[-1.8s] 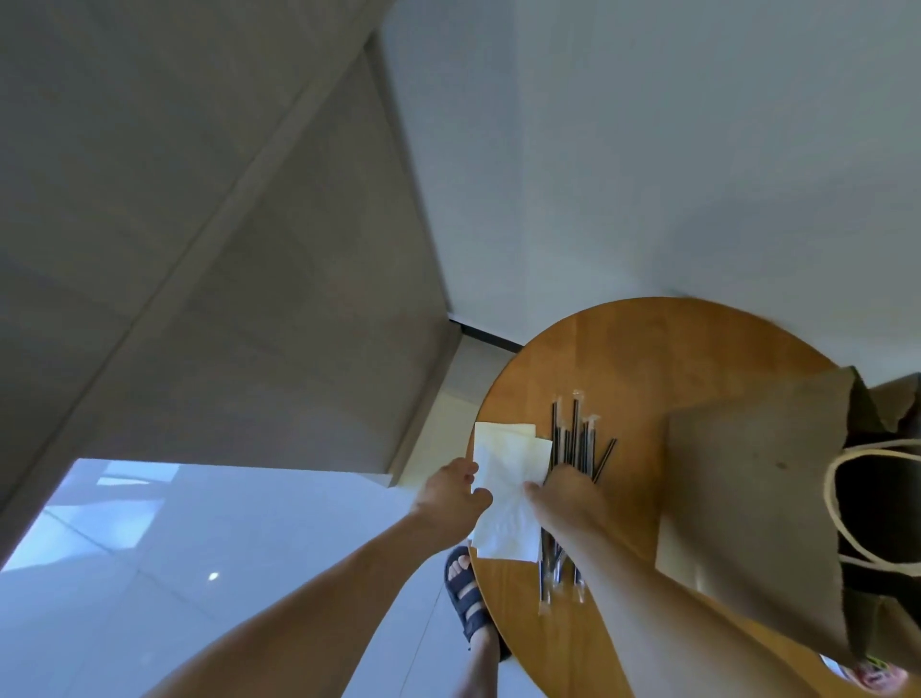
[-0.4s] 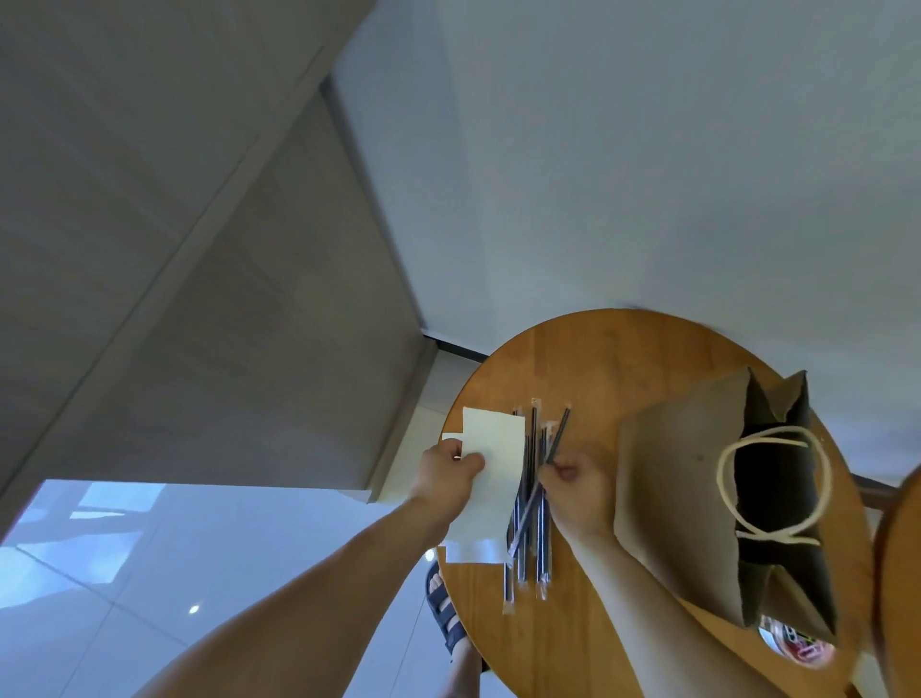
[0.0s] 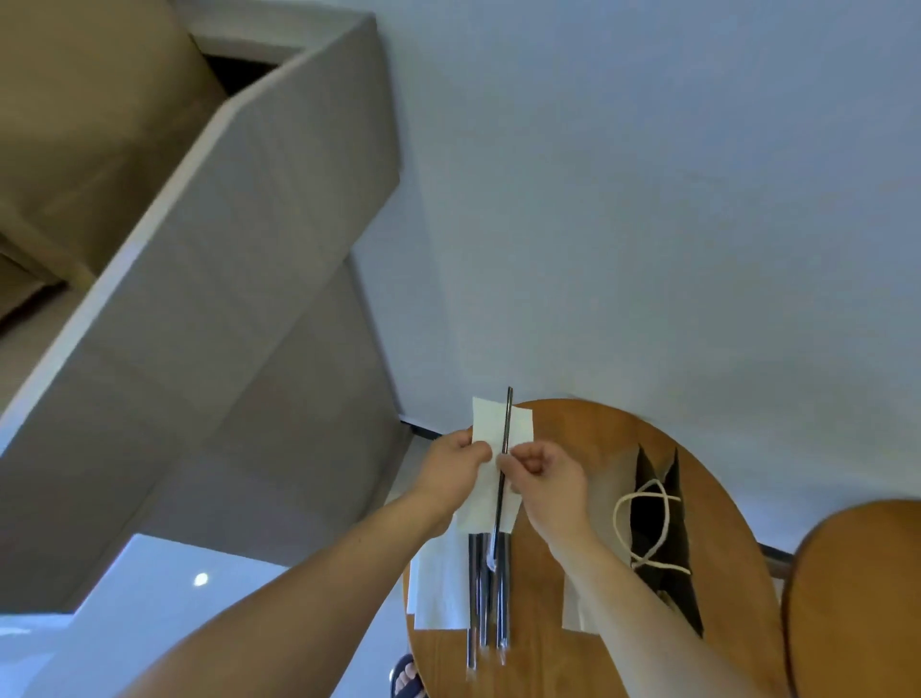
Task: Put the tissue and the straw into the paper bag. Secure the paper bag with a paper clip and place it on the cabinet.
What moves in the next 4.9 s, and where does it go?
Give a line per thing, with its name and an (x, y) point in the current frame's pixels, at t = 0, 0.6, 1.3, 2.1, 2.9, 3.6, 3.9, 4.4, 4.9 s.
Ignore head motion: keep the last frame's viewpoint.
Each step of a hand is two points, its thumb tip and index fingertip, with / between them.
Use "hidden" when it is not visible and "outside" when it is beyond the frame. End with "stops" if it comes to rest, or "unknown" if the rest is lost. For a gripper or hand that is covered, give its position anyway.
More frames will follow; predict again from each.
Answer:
white tissue: (498, 463) (635, 408) (643, 416) (639, 570) (645, 565) hidden hidden hidden hidden
wrapped black straw: (501, 478) (627, 420) (655, 428) hidden (652, 558) hidden hidden hidden hidden
brown paper bag with handles: (638, 544) (638, 544) (632, 569) (633, 559) (656, 568) (641, 549) (643, 558) (664, 560) (667, 552)
left hand: (484, 459)/(503, 456) (611, 382)/(628, 364) (628, 547)/(617, 569) (608, 533)/(607, 560) (626, 544)/(613, 545) (673, 575)/(667, 576) (646, 529)/(644, 551) (658, 520)/(640, 544) (655, 516)/(647, 543)
right hand: (499, 458)/(511, 455) (622, 386)/(654, 360) (659, 433)/(657, 424) (615, 502)/(605, 516) (678, 466)/(688, 435) (693, 533)/(663, 550) (721, 535)/(717, 486) (738, 532)/(726, 514) (750, 681)/(737, 692)

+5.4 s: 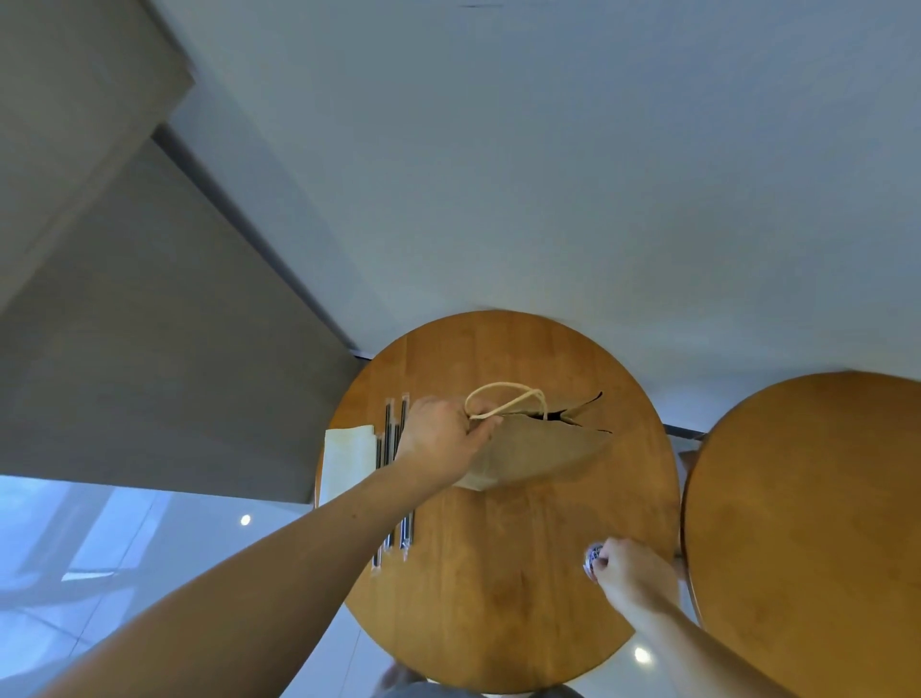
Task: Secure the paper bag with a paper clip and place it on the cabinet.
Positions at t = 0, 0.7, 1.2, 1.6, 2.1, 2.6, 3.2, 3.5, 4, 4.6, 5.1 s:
brown paper bag with handles: (530, 448) (518, 446) (502, 452) (502, 452) (503, 447) (506, 441) (506, 440) (502, 441) (508, 446) (509, 446) (503, 452)
white paper clip: hidden (534, 462) (511, 415) (504, 418) (509, 399) hidden hidden hidden hidden hidden hidden
left hand: (494, 410)/(493, 420) (497, 404)/(481, 428) (498, 407)/(491, 429) (499, 406)/(499, 421) (498, 399)/(481, 422) (498, 390)/(478, 413) (497, 390)/(482, 414) (498, 390)/(487, 410) (502, 398)/(504, 410) (500, 401)/(493, 419) (488, 429)/(480, 439)
right hand: (603, 554)/(603, 567) (537, 467)/(525, 450) (505, 413)/(513, 418) (501, 414)/(511, 417) (511, 395)/(501, 393) (512, 387)/(508, 383) (509, 390)/(508, 381) (505, 386)/(507, 378) (504, 408)/(511, 397) (515, 399)/(511, 397) (510, 410)/(503, 404)

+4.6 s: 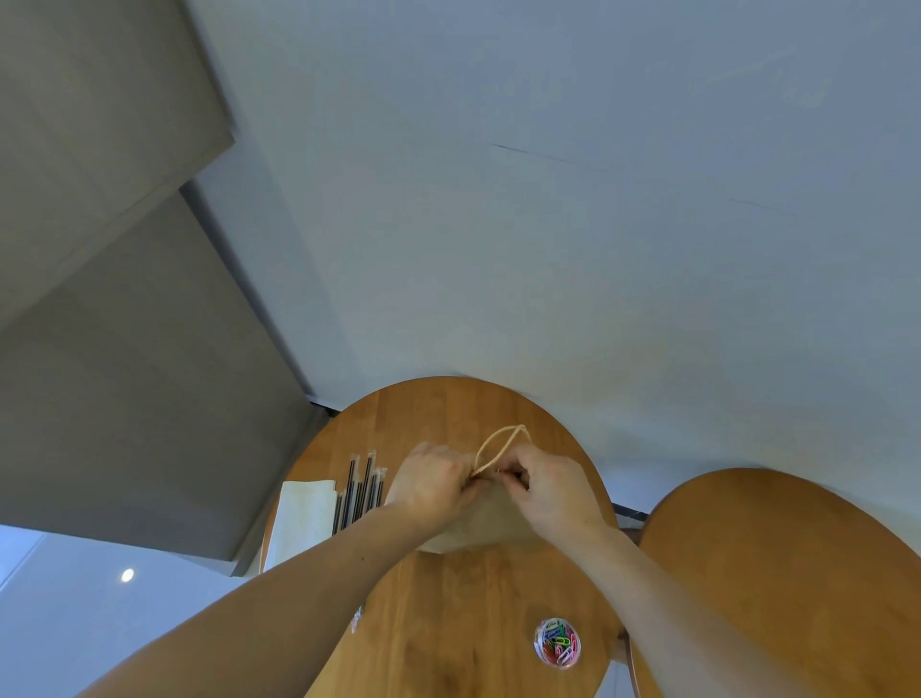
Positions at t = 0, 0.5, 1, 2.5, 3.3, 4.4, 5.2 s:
brown paper bag with handles: (488, 517) (482, 522) (483, 521) (471, 513) (480, 521) (490, 520) (205, 423)
white paper clip: hidden hidden hidden hidden (480, 485) (479, 488) (141, 245)
left hand: (483, 472)/(477, 489) (467, 498)/(461, 507) (475, 474)/(473, 484) (460, 463)/(449, 483) (466, 475)/(457, 493) (417, 509)/(414, 499) outside
right hand: (497, 471)/(493, 469) (492, 482)/(486, 475) (496, 471)/(495, 473) (472, 465)/(476, 466) (472, 474)/(479, 473) (542, 513)/(544, 472) (362, 239)/(379, 217)

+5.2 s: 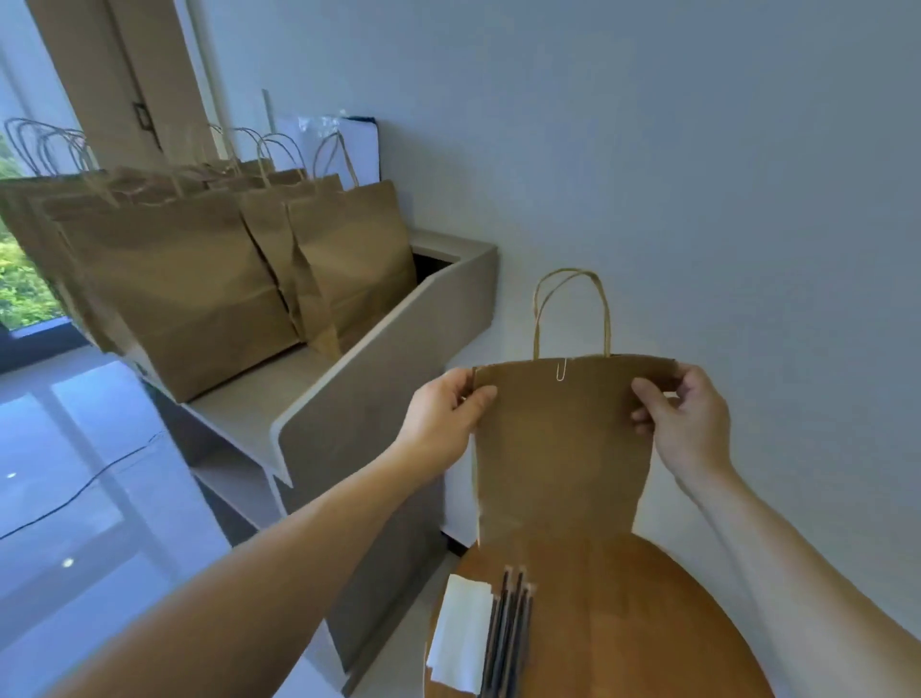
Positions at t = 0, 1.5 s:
brown paper bag with handles: (563, 449) (240, 310)
white paper clip: (561, 370) (197, 233)
left hand: (489, 388)/(494, 392) (132, 270)/(130, 281)
right hand: (640, 380)/(650, 372) (274, 210)/(270, 205)

